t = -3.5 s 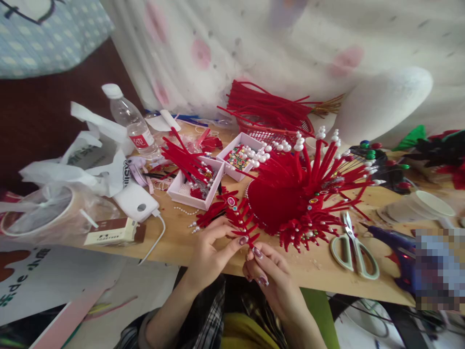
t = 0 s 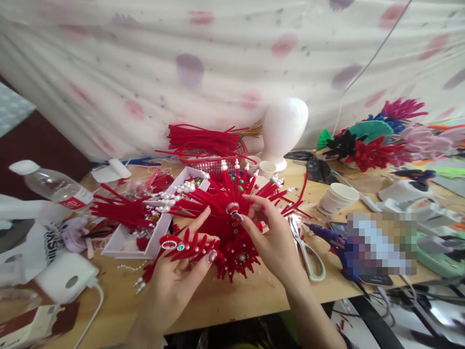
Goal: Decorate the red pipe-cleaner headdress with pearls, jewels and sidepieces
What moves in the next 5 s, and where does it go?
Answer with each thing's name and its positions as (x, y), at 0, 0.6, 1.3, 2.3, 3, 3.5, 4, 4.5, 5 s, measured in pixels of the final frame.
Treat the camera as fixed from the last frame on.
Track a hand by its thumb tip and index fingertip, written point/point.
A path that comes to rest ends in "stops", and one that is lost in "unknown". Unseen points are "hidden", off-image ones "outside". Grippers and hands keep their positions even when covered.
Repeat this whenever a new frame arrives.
red leaf sidepiece with red and teal jewels: (189, 247) (201, 217) (141, 260) (160, 244) (163, 251) (169, 254) (170, 252) (169, 257) (171, 256)
left hand: (214, 254)/(208, 240) (220, 233)/(218, 222) (167, 261)/(159, 250) (179, 243)/(175, 239) (185, 251)/(176, 247) (187, 253)/(181, 247) (190, 252)/(185, 248) (185, 255)/(183, 250) (187, 256)/(186, 252)
right hand: (242, 215)/(243, 199) (248, 217)/(248, 215) (289, 255)/(275, 256) (269, 251)/(272, 239) (271, 246)/(279, 238) (266, 252)/(267, 241) (265, 253)/(265, 244) stops

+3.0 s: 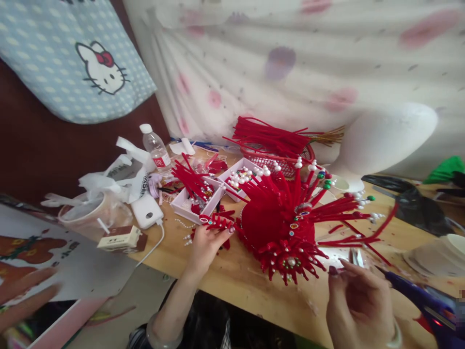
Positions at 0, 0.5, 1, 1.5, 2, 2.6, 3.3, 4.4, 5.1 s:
red leaf sidepiece with red and teal jewels: (217, 223) (219, 228) (220, 227) (219, 231) (221, 231) (225, 232) (221, 227) (225, 232) (225, 235)
left hand: (235, 231)/(226, 225) (235, 234)/(229, 227) (238, 235)/(233, 230) (233, 235)/(231, 231) (234, 237)/(233, 233) (237, 235)/(238, 232) (234, 232)/(234, 231) (238, 234)/(239, 230) (240, 236)/(240, 232)
right hand: (332, 270)/(344, 266) (317, 274)/(322, 263) (317, 275)/(318, 264) (318, 275)/(317, 267) (320, 277)/(319, 268) (316, 276)/(313, 268) (313, 276)/(311, 269) (312, 277)/(308, 272) (313, 277)/(310, 274)

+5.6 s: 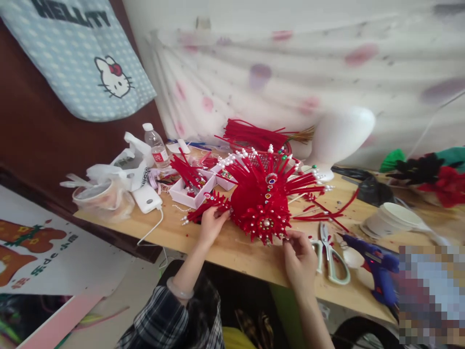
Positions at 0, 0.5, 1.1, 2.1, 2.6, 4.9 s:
red leaf sidepiece with red and teal jewels: (217, 201) (219, 202) (217, 209) (209, 209) (211, 210) hidden
left hand: (231, 212)/(228, 208) (232, 215)/(222, 206) (213, 226)/(214, 221) (201, 218)/(203, 200) (204, 217)/(201, 214) (256, 173)/(268, 169)
right hand: (286, 240)/(284, 235) (287, 244)/(284, 239) (299, 241)/(297, 232) (293, 241)/(293, 233) (298, 241)/(296, 232) unknown

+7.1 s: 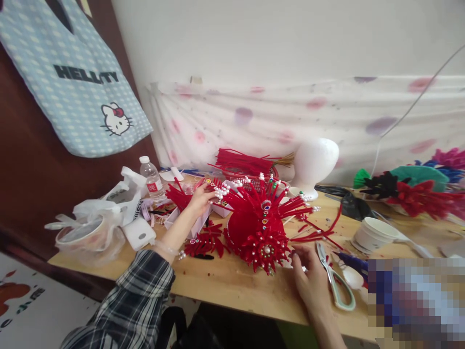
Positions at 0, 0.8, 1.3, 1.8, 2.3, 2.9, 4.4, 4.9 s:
red pipe-cleaner headdress with pearls: (259, 225) (259, 225) (259, 225) (259, 225) (259, 225) (259, 225) (262, 235) (260, 233)
red leaf sidepiece with yellow jewel and pearls: (215, 187) (258, 180) (256, 165) (208, 163) (213, 255) (223, 259) hidden hidden
left hand: (220, 192)/(214, 184) (254, 191)/(257, 184) (250, 173)/(251, 167) (207, 162)/(205, 152) (212, 257)/(213, 239) (227, 250)/(228, 245) (240, 225)/(237, 223) (240, 225)/(238, 215)
right hand: (293, 251)/(292, 249) (291, 253)/(286, 252) (298, 251)/(293, 245) (301, 257)/(302, 277) (314, 256)/(313, 238) (304, 259)/(299, 281) unknown

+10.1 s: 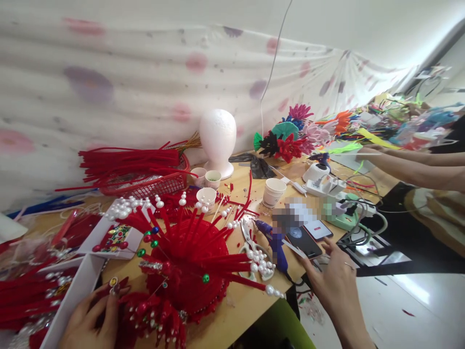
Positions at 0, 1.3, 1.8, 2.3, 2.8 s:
red pipe-cleaner headdress with pearls: (182, 271) (182, 271) (192, 262) (193, 257) (193, 252)
red leaf sidepiece with yellow jewel and pearls: (120, 308) (72, 338) (126, 340) (138, 247) (85, 253)
left hand: (111, 300)/(115, 295) (54, 342)/(74, 317) (135, 318)/(151, 298) (134, 251)/(150, 248) (87, 264)/(117, 248)
right hand: (300, 250)/(318, 240) (247, 319)/(248, 342) (203, 290)/(219, 252) (195, 332)/(204, 296) (218, 285)/(227, 260)

